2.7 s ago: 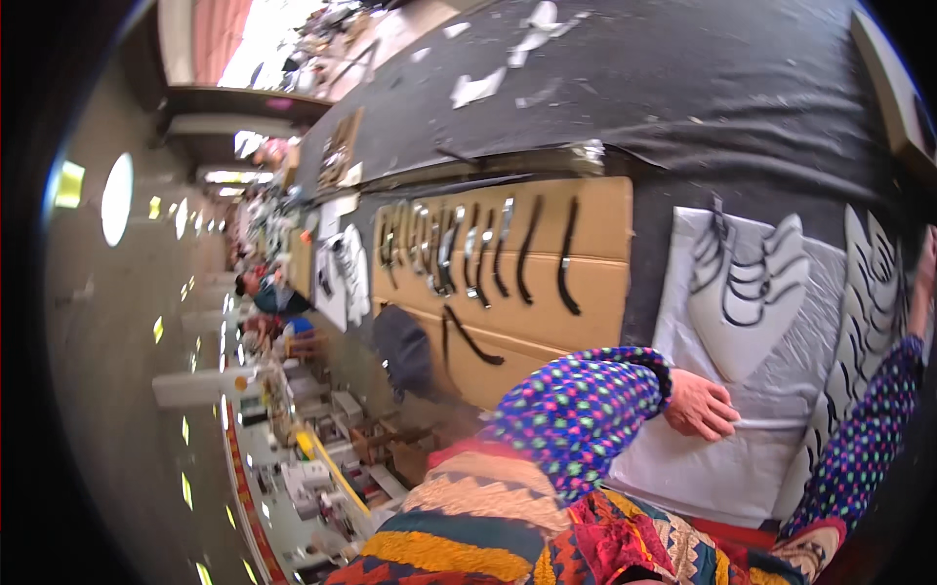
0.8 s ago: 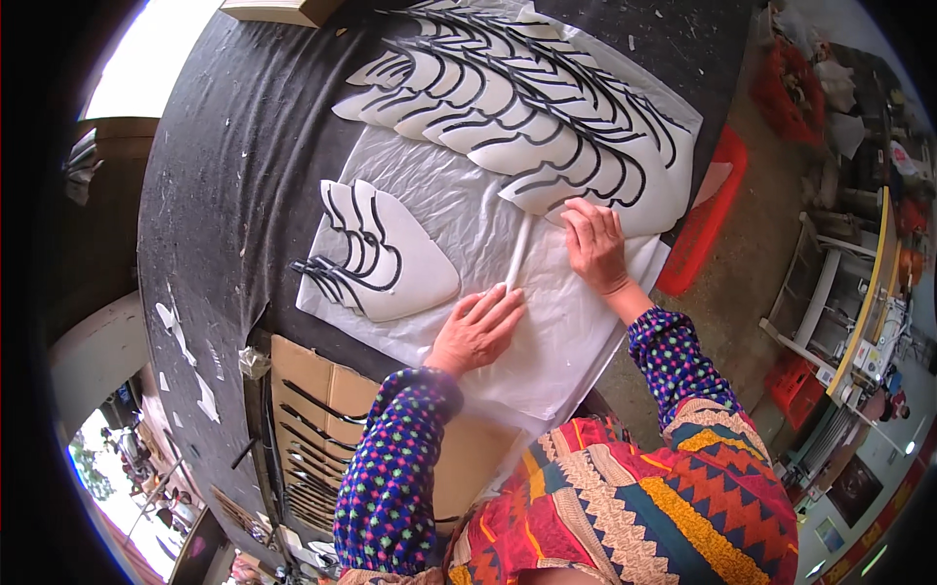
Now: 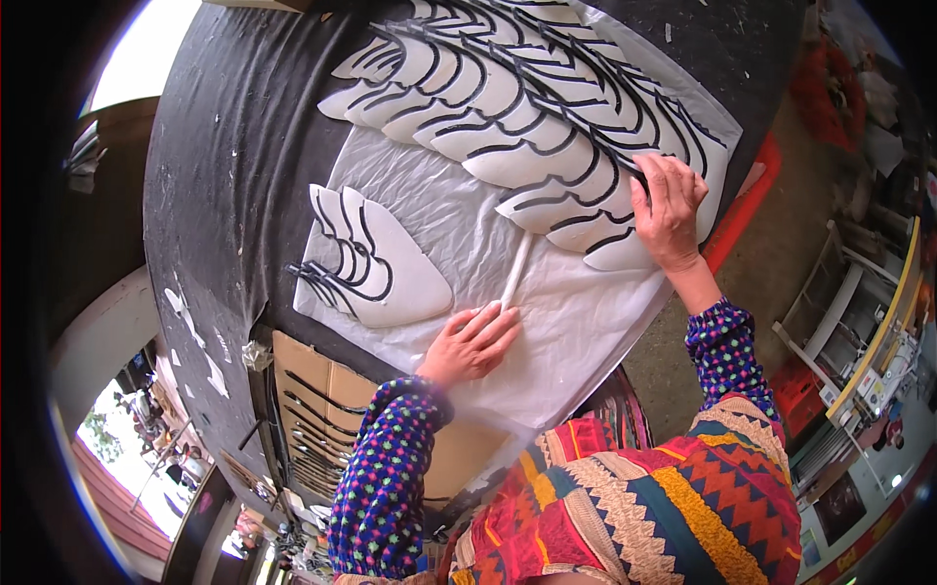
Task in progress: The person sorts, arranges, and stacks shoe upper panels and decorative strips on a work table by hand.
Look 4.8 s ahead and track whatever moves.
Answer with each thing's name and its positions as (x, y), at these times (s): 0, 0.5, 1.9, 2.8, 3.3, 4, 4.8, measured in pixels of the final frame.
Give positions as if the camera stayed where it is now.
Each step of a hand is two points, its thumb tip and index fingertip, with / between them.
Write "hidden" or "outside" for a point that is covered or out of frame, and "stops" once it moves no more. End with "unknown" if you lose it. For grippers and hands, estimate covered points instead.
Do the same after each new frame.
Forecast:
right hand: (637, 182)/(641, 155) (612, 179)/(628, 142) (525, 107)/(545, 57) (494, 74)/(513, 30) (465, 68)/(481, 21) (434, 57)/(444, 11) (430, 70)/(438, 27)

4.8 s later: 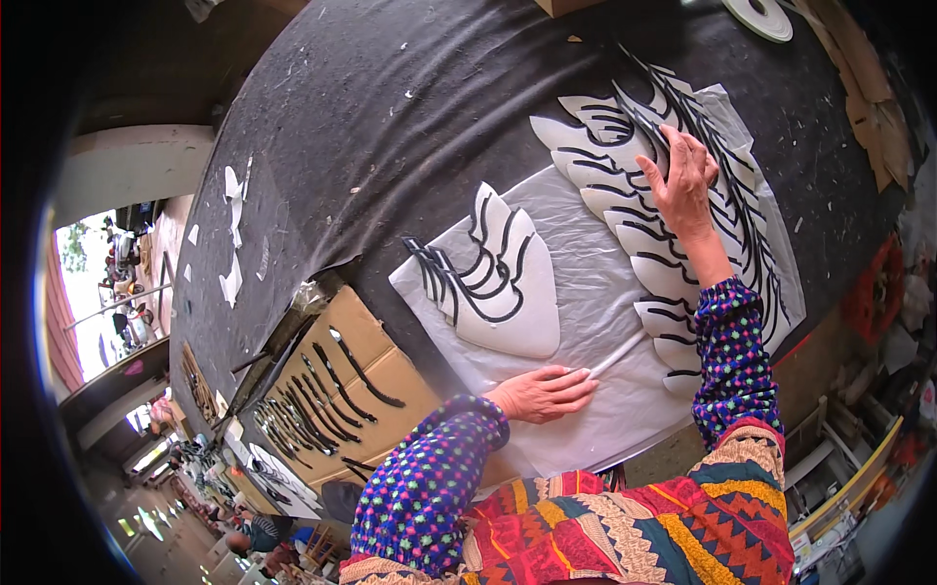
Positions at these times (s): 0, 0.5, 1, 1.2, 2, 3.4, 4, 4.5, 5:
right hand: (639, 157)/(665, 128) (638, 131)/(658, 109) (643, 135)/(660, 116) (640, 147)/(663, 124) (763, 333)/(781, 320) (751, 295)/(766, 282) (754, 297)/(764, 283) (754, 248)/(765, 225) (759, 241)/(764, 212)

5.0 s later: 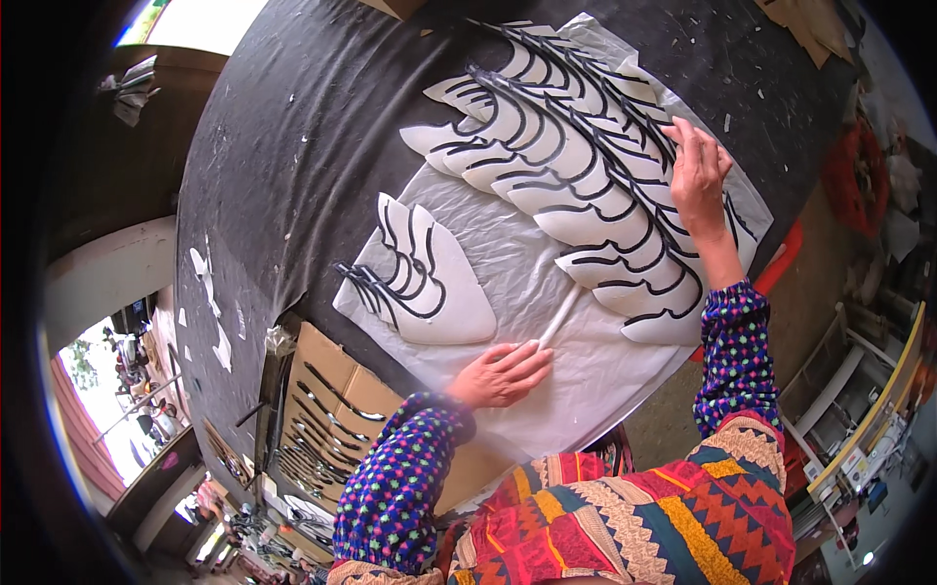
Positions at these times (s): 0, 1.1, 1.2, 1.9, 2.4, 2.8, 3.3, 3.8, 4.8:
right hand: (684, 153)/(676, 119) (651, 103)/(625, 68) (639, 95)/(611, 61) (627, 70)/(592, 43) (606, 60)/(569, 33) (585, 48)/(547, 22) (566, 38)/(525, 16) (547, 26)/(509, 9) (518, 4)/outside

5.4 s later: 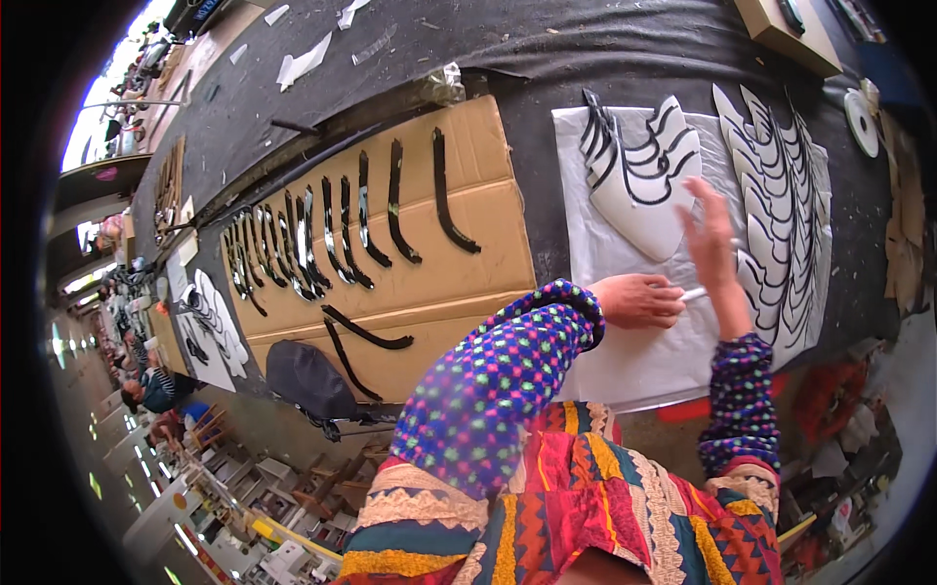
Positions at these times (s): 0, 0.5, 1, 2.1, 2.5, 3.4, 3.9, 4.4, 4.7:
stack of white shoe panels with black stripes: (647, 178) (645, 172) (649, 174) (653, 175) (657, 163) (656, 160) (659, 158) (630, 141) (626, 162)
left hand: (655, 320)/(671, 315) (593, 284)/(610, 272) (618, 228)/(598, 194) (599, 222)/(587, 193) (649, 207)/(646, 189) (602, 191)/(585, 165) (607, 170)/(600, 136) (676, 194)/(665, 175) (494, 402)/(502, 385)
right hand: (679, 209)/(690, 180) (636, 227)/(653, 191) (637, 221)/(673, 197) (666, 208)/(675, 178) (640, 227)/(665, 180) (654, 221)/(678, 195) (648, 200)/(669, 178) (641, 229)/(658, 210) (627, 230)/(671, 201)

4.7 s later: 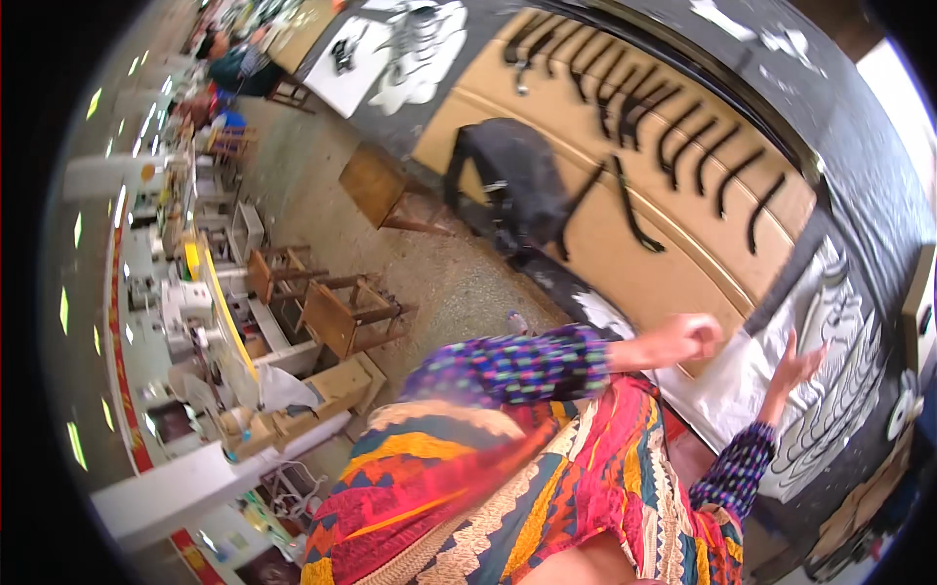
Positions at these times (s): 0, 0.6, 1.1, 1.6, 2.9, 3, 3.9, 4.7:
white shoe panel with curved black strips: hidden (414, 81) (414, 81) (408, 73) (417, 71) (416, 71) (371, 102) (400, 83)
small white shoe panel with black edging: hidden hidden hidden (430, 120) (430, 120) (430, 120) (452, 108) (487, 149)
left hand: (698, 348)/(716, 342) (381, 305)/(386, 294) (397, 196)/(402, 183) (402, 106)/(405, 84) (404, 102)/(408, 94) (405, 102)/(409, 95) (367, 112)/(373, 105) (392, 103)/(397, 99)
right hand: (795, 331)/(826, 340) (515, 257)/(514, 233) (438, 91)/(455, 69) (430, 91)/(435, 80) (432, 88)/(443, 75) (431, 87)/(441, 73) (438, 84)/(450, 68) (465, 128)/(465, 117)

